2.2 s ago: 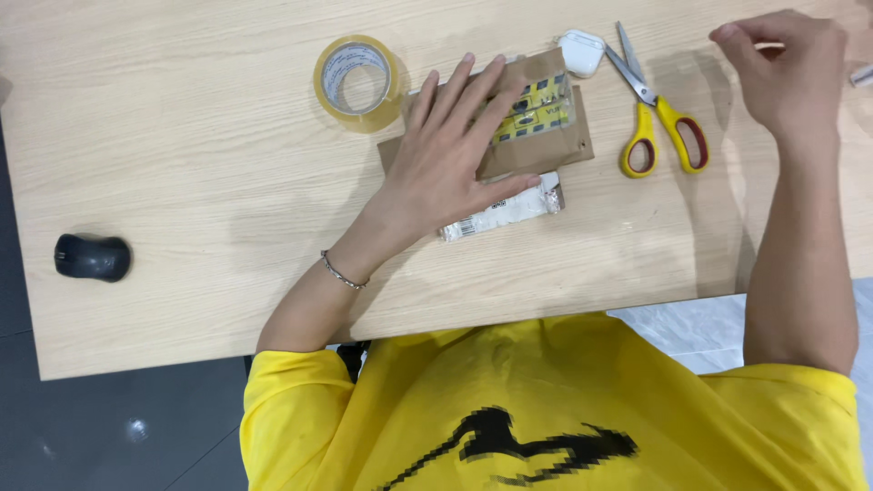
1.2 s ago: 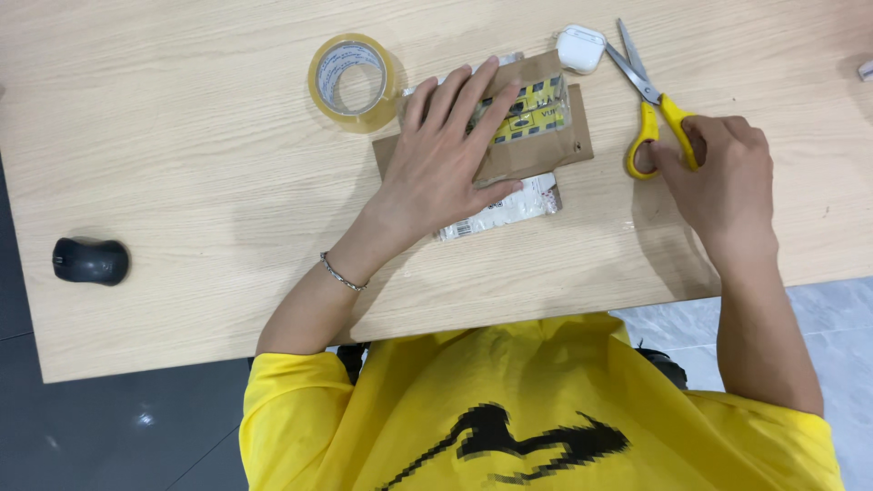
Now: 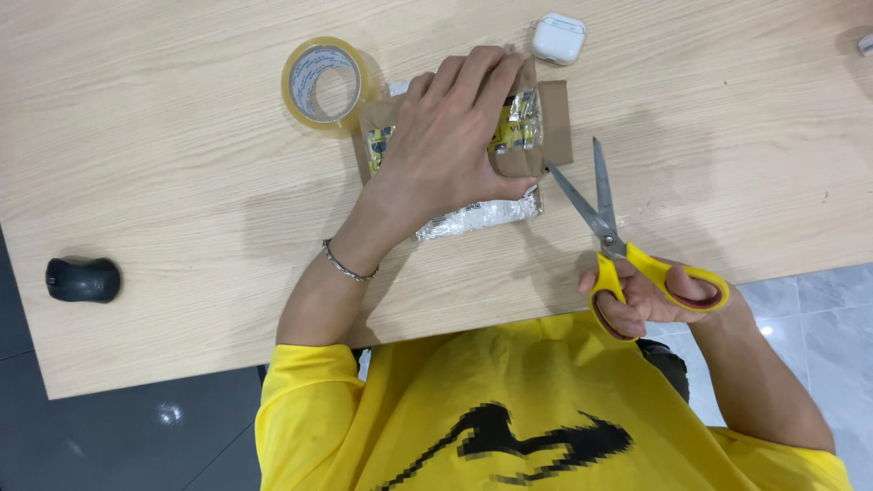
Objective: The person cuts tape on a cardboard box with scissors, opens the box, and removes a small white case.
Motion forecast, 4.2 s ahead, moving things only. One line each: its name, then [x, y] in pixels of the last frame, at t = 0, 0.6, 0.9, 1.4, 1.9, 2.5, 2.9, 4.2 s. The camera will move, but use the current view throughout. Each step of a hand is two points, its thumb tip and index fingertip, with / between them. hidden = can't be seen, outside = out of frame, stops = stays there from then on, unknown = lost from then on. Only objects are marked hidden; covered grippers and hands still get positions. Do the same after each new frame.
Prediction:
yellow-handled scissors: [618, 251] [619, 248] [620, 246] [602, 242] [581, 234] [593, 232] [590, 236] [580, 240]
left hand: [528, 186]/[520, 64] [530, 190]/[525, 70] [531, 190]/[526, 70] [536, 186]/[521, 70] [536, 174]/[514, 67] [538, 176]/[516, 72] [536, 177]/[515, 70] [542, 186]/[522, 83]
right hand: [680, 276]/[580, 290] [684, 267]/[586, 291] [688, 266]/[588, 291] [660, 261]/[566, 279] [627, 266]/[543, 268] [647, 254]/[556, 266] [634, 265]/[572, 275] [625, 267]/[566, 273]

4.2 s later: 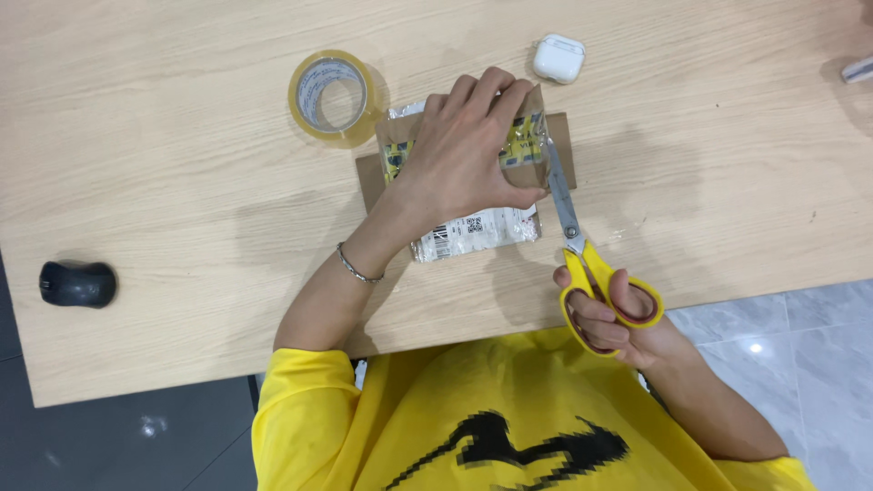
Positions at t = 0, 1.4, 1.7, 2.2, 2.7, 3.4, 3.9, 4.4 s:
yellow-handled scissors: [580, 251] [567, 245] [567, 229] [580, 225] [577, 229] [608, 235] [603, 242] [599, 231]
right hand: [625, 278]/[566, 284] [606, 276]/[549, 276] [611, 260]/[549, 265] [623, 248]/[567, 260] [626, 241]/[567, 271] [673, 247]/[585, 281] [657, 259]/[583, 290] [645, 247]/[578, 278]

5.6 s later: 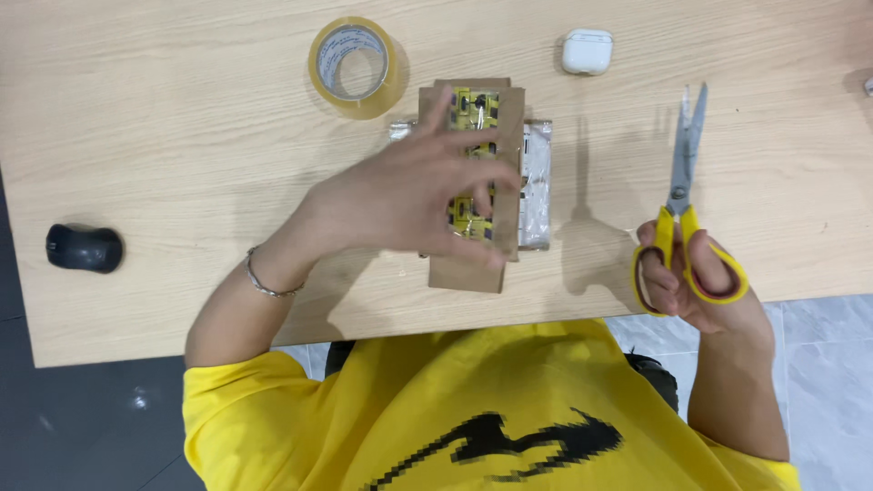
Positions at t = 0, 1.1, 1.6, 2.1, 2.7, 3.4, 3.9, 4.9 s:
yellow-handled scissors: [679, 211] [620, 254] [617, 238] [647, 261] [633, 244] [583, 230] [586, 216] [666, 227]
cardboard box with fragile tape: [472, 180] [471, 166] [473, 164] [471, 162] [471, 163] [468, 167] [464, 168] [494, 155]
left hand: [499, 262]/[516, 197] [539, 196]/[524, 97] [544, 197]/[532, 95] [546, 199]/[533, 90] [548, 198]/[533, 89] [539, 199]/[530, 104] [542, 201]/[530, 105] [503, 209]/[535, 85]
right hand: [698, 237]/[642, 244] [680, 273]/[606, 301] [655, 253]/[595, 287] [679, 278]/[687, 330] [658, 258]/[685, 318] [606, 250]/[567, 276] [617, 230]/[575, 262] [694, 251]/[657, 278]

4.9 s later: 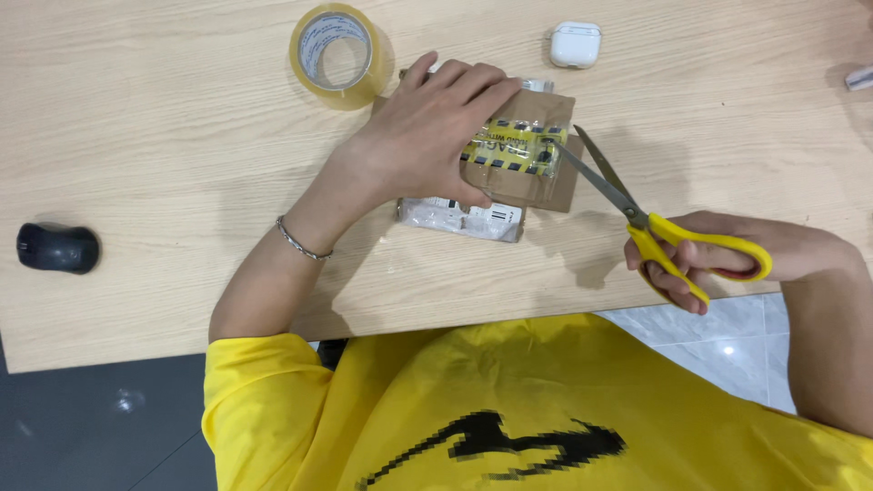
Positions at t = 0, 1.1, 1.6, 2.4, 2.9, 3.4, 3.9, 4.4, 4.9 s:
yellow-handled scissors: [647, 226] [673, 208] [623, 201] [603, 201] [592, 202] [582, 209] [577, 203] [563, 190] [559, 175]
left hand: [488, 208]/[518, 84] [484, 209]/[516, 92] [479, 214]/[521, 103] [472, 212]/[525, 107] [466, 215]/[522, 113] [469, 220]/[526, 123] [464, 224]/[525, 116] [470, 221]/[528, 112] [470, 220]/[524, 102]
right hand: [674, 250]/[639, 276] [693, 236]/[676, 254] [642, 230]/[622, 252] [639, 221]/[597, 248] [620, 230]/[590, 250] [619, 226]/[589, 260] [594, 232]/[582, 252] [573, 222]/[579, 241] [562, 218]/[600, 221]

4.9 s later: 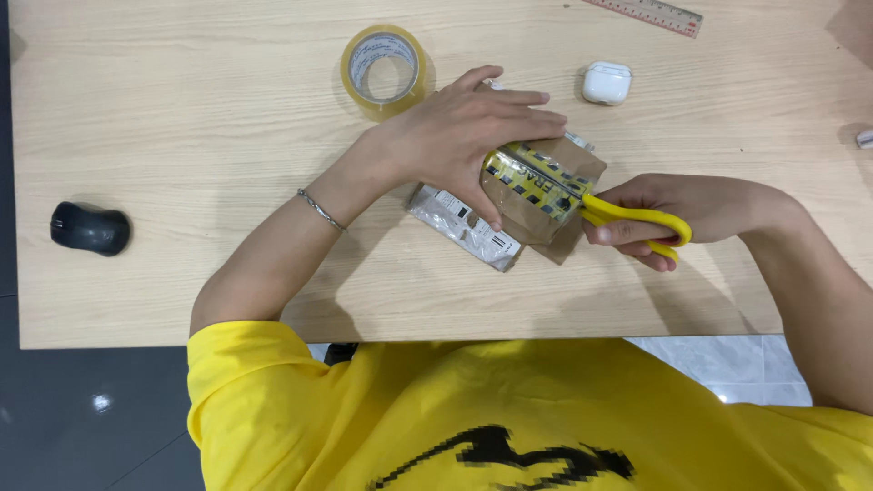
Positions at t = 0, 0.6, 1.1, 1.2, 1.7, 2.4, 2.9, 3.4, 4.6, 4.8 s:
yellow-handled scissors: [587, 202] [577, 195] [610, 182] [606, 177] [601, 169] [596, 179] [588, 173] [584, 168] [595, 176] [586, 176]
cardboard box with fragile tape: [505, 177] [509, 168] [524, 171] [526, 169] [525, 172] [525, 174] [522, 174] [525, 172] [520, 179] [519, 180]
left hand: [497, 237]/[559, 132] [486, 202]/[477, 65] [507, 196]/[474, 107] [507, 188]/[463, 113] [515, 192]/[475, 123] [510, 198]/[484, 118] [510, 193]/[482, 118] [513, 195]/[487, 113] [476, 139]/[479, 130] [477, 133]/[481, 127]
right hand: [587, 242]/[623, 249] [574, 236]/[623, 238] [612, 236]/[643, 238] [612, 219]/[652, 223] [600, 204]/[649, 214] [598, 214]/[649, 223] [591, 213]/[641, 218] [583, 206]/[637, 205] [603, 217]/[631, 221] [588, 216]/[647, 227]

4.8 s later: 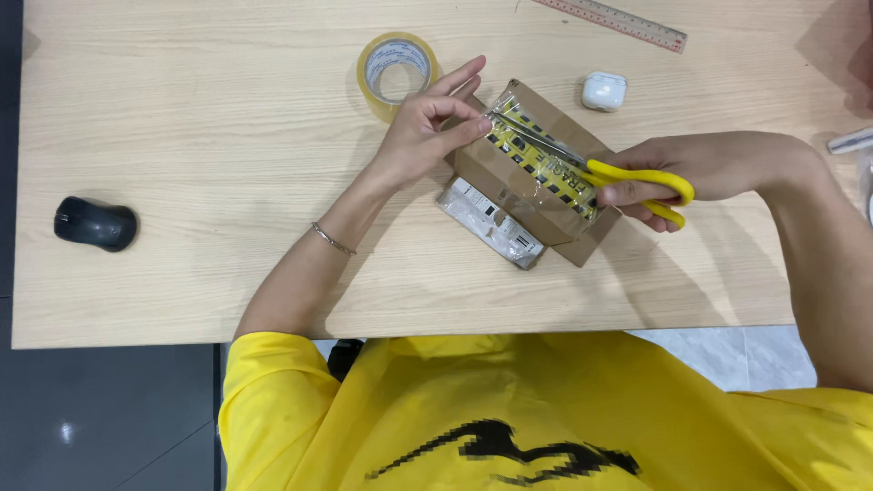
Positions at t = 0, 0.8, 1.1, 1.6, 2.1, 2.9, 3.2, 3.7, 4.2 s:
yellow-handled scissors: [589, 168] [570, 148] [577, 141] [680, 136] [691, 139] stops
cardboard box with fragile tape: [527, 172] [529, 170] [529, 168] [531, 156] [529, 138] [521, 127] [523, 120] [510, 137] [518, 135]
left hand: [487, 127]/[491, 122] [491, 119]/[497, 113] [487, 120]/[495, 118] [458, 112]/[477, 112] [441, 89]/[455, 83] [536, 193]/[524, 119] [466, 169]/[497, 115] [392, 108]/[425, 95] [523, 181]/[505, 82]
right hand: [593, 203]/[648, 213] [571, 183]/[584, 173] [584, 183]/[584, 171] [651, 169]/[677, 156] [680, 175]/[702, 162] [597, 109]/[545, 103] [585, 132]/[579, 139] [543, 212]/[544, 175] [556, 131]/[564, 71]

